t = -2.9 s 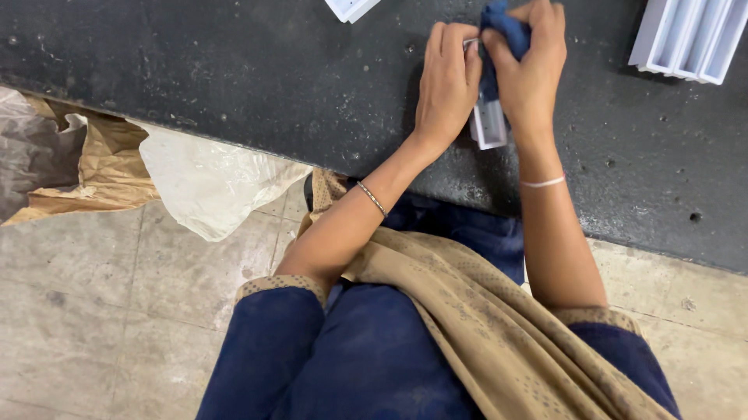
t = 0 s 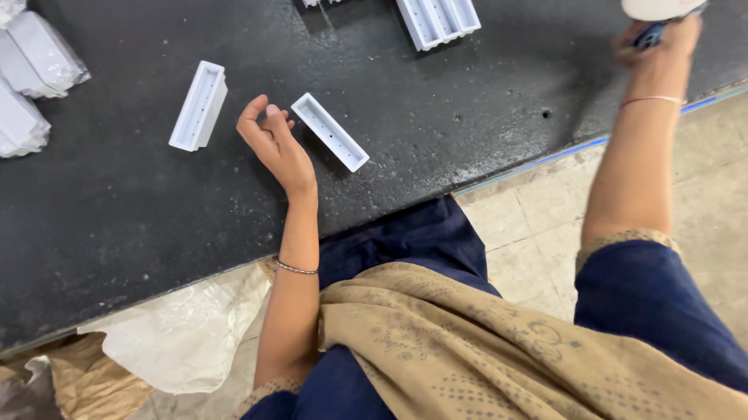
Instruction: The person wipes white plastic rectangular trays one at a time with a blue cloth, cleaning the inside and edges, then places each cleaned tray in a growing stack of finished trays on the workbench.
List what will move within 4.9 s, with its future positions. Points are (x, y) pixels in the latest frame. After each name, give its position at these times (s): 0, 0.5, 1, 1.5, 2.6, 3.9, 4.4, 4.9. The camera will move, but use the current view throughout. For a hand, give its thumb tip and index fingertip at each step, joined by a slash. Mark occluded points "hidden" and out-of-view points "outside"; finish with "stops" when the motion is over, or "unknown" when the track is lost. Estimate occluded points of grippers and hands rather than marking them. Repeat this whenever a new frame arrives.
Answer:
blue cloth: hidden hidden (547, 41) (375, 142) (343, 94) (430, 135) (388, 102) (373, 88)
white plastic tray: (330, 132) (330, 132) (341, 123) (341, 123) (342, 126) (346, 120) (356, 118) (357, 117)
left hand: (271, 110)/(267, 98) (271, 112)/(266, 97) (307, 98)/(289, 88) (313, 97)/(300, 89) (317, 95)/(306, 89) (356, 140)/(336, 93) (370, 117)/(352, 96) (371, 115)/(353, 97)

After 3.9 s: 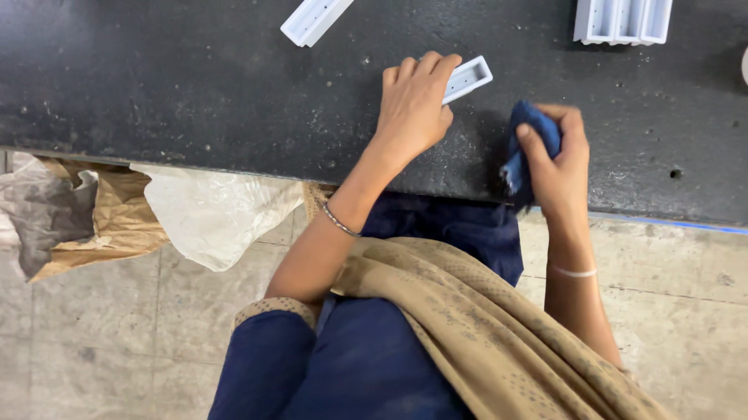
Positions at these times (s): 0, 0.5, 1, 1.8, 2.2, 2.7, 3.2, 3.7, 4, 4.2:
blue cloth: (528, 140) (504, 86) (498, 65) (491, 122) (468, 120) (488, 54) (512, 167) (573, 147) stops
white plastic tray: (450, 85) (463, 86) (463, 87) (460, 81) (459, 79) (456, 81) (452, 81) (439, 52) (379, 17) (364, 20)
left hand: (450, 111)/(457, 53) (479, 94)/(471, 64) (480, 92)/(471, 65) (440, 97)/(438, 77) (447, 100)/(446, 70) (444, 102)/(444, 71) (434, 91)/(424, 60) (432, 96)/(438, 49) (365, 59)/(369, 20) (344, 54)/(348, 24)
right hand: (523, 128)/(536, 113) (493, 70)/(507, 54) (491, 66)/(503, 47) (481, 114)/(499, 95) (459, 117)/(480, 101) (476, 48)/(499, 41) (499, 159)/(519, 147) (561, 136)/(584, 129) (559, 130)/(583, 126) (557, 131)/(584, 125)

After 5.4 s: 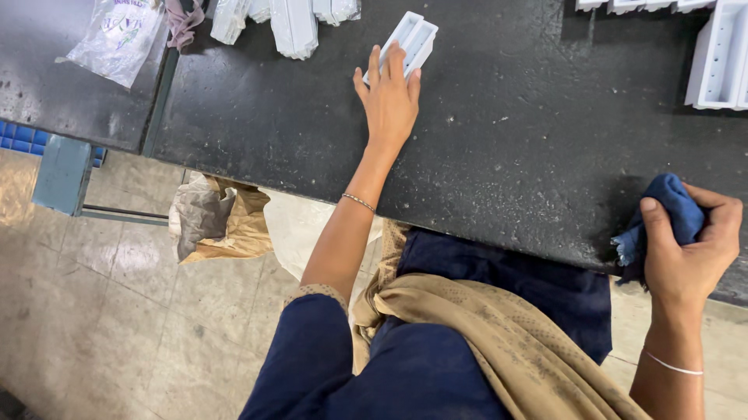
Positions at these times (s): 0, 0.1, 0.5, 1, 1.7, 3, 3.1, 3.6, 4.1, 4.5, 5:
blue cloth: (664, 212) (662, 212) (660, 218) (659, 217) (659, 218) (529, 201) (526, 200) (537, 135) (537, 121) (569, 144) (573, 176)
white plastic tray: (413, 54) (413, 54) (414, 60) (409, 62) (399, 93) stops
white plastic tray: (394, 45) (394, 46) (398, 43) (391, 44) (378, 96) stops
white plastic tray: (716, 56) (716, 56) (716, 56) (716, 56) (716, 56) (499, 160) (497, 158) (490, 159) (493, 158) (486, 169) (496, 167)
left hand: (417, 72)/(401, 51) (421, 72)/(394, 41) (417, 80)/(398, 47) (410, 90)/(388, 47) (481, 99)/(468, 57) (505, 214)/(503, 203) (502, 214)/(503, 203) (502, 211)/(504, 203) (500, 209)/(503, 202) (456, 196)/(464, 191) (521, 179)/(512, 148)
right hand: (647, 202)/(681, 197) (648, 201)/(681, 197) (645, 204)/(676, 200) (644, 206)/(672, 204) (645, 200)/(675, 196) (525, 197)/(546, 179) (519, 199)/(539, 183) (526, 135)/(547, 128) (527, 118)/(547, 111) (557, 135)/(578, 126) (562, 167)/(583, 158)

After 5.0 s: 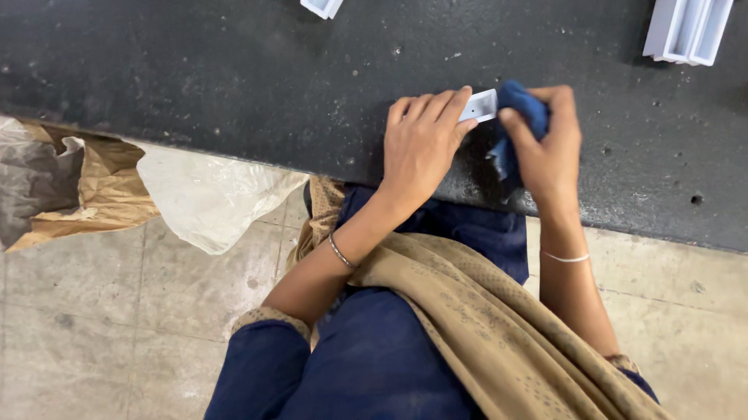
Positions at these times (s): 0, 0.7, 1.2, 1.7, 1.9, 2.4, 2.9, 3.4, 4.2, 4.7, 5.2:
blue cloth: (519, 119) (506, 88) (493, 136) (470, 44) (469, 42) (513, 163) (527, 112) (505, 102) (507, 94) (508, 88) (503, 102)
white plastic tray: (458, 110) (456, 111) (448, 92) (449, 88) (449, 88) (451, 87) (439, 91) stops
left hand: (474, 123)/(466, 87) (471, 122)/(470, 90) (448, 112)/(423, 56) (446, 110)/(428, 66) (445, 108)/(426, 62) (437, 96)/(440, 61) (472, 85)/(476, 63) (478, 110)/(477, 70) stops
right hand: (509, 110)/(529, 100) (494, 87)/(511, 71) (476, 131)/(494, 115) (459, 44)/(481, 31) (456, 37)/(479, 28) (501, 153)/(519, 146) (519, 102)/(535, 94) (494, 89)/(516, 83) (495, 88)/(517, 84) (496, 85)/(518, 80) (493, 91)/(515, 88)

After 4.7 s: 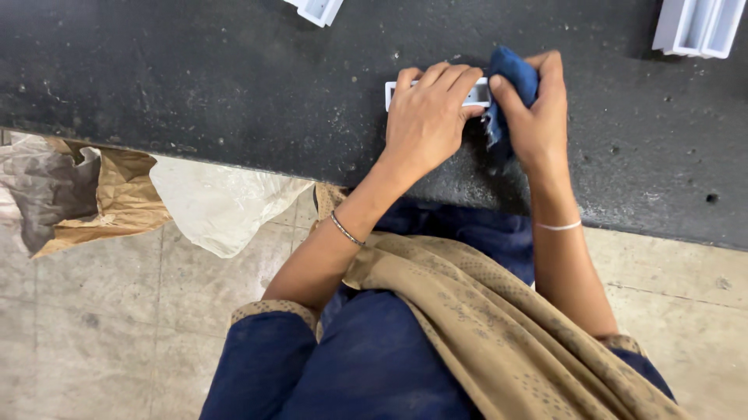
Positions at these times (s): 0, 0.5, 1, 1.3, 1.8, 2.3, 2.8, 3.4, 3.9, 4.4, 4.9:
blue cloth: (511, 87) (506, 102) (581, 144) (588, 146) (591, 144) (589, 144) (585, 146) (565, 104) (487, 15) (493, 3) (491, 9)
white plastic tray: (321, 12) (321, 12) (321, 12) (321, 12) (321, 12) (321, 12) outside outside outside outside outside
white plastic tray: (296, 2) (296, 2) (296, 2) (296, 2) (296, 2) (296, 2) outside outside outside outside outside
white plastic tray: (437, 94) (436, 94) (436, 93) (437, 95) (425, 49) outside outside outside outside outside outside
left hand: (480, 109)/(477, 72) (478, 107)/(475, 72) (474, 112)/(471, 52) (421, 122)/(414, 55) (413, 78)/(414, 43) (366, 6)/outside outside (355, 28)/outside outside outside outside
right hand: (498, 85)/(520, 79) (495, 91)/(518, 88) (575, 129)/(598, 128) (581, 137)/(600, 138) (584, 134)/(607, 127) (579, 135)/(604, 130) (576, 134)/(603, 132) (553, 93)/(578, 77) outside stops

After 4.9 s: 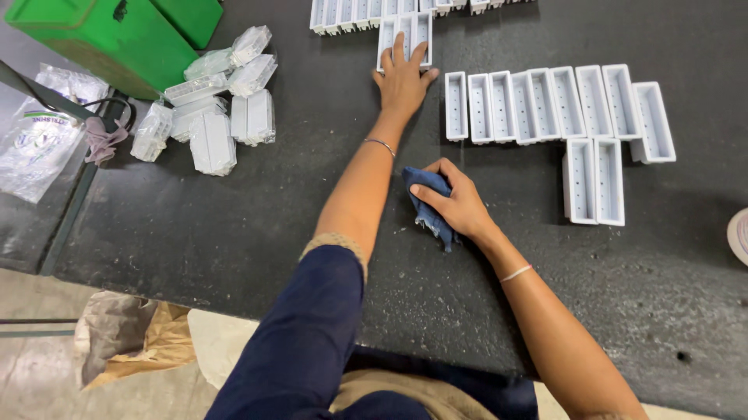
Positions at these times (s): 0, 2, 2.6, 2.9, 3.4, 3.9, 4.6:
blue cloth: (429, 198) hidden hidden hidden hidden hidden (575, 305)
white plastic tray: (456, 105) (361, 254) (356, 260) (356, 260) (356, 260) (356, 260) (323, 232)
white plastic tray: (479, 107) (377, 266) stops
left hand: (442, 67)/(428, 29) (356, 312)/(360, 298) (297, 259)/(296, 254) (296, 260)/(296, 256) (301, 259)/(301, 257) (341, 310)/(334, 288) (319, 259)/(314, 254)
right hand: (415, 190)/(424, 180) (601, 161)/(614, 157) (431, 232)/(444, 225) (411, 233)/(424, 227) (469, 232)/(482, 231) (564, 237)/(561, 241) (592, 275)/(566, 278)

